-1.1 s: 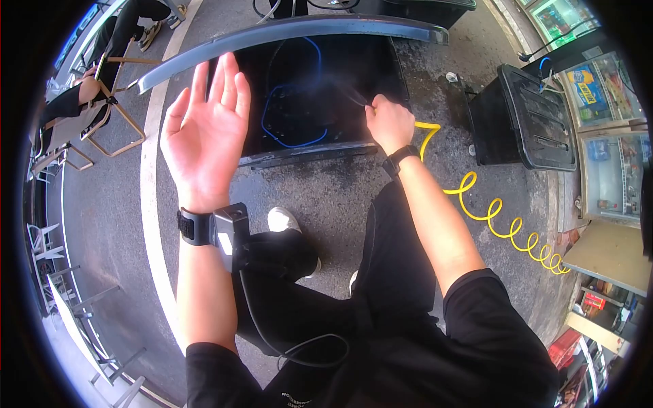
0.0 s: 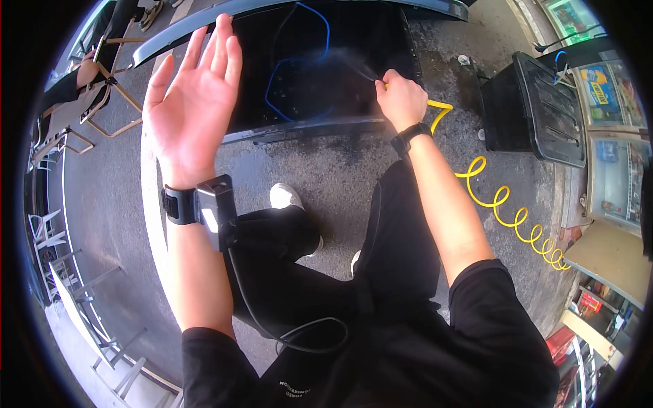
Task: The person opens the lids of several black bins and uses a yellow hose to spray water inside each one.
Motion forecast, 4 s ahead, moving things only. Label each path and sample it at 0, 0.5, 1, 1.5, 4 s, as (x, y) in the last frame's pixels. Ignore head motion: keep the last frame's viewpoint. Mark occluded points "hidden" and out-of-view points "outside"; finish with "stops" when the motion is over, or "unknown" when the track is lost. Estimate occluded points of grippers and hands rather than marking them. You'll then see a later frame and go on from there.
black bin lid with grey rim: (291, 2) outside outside outside outside

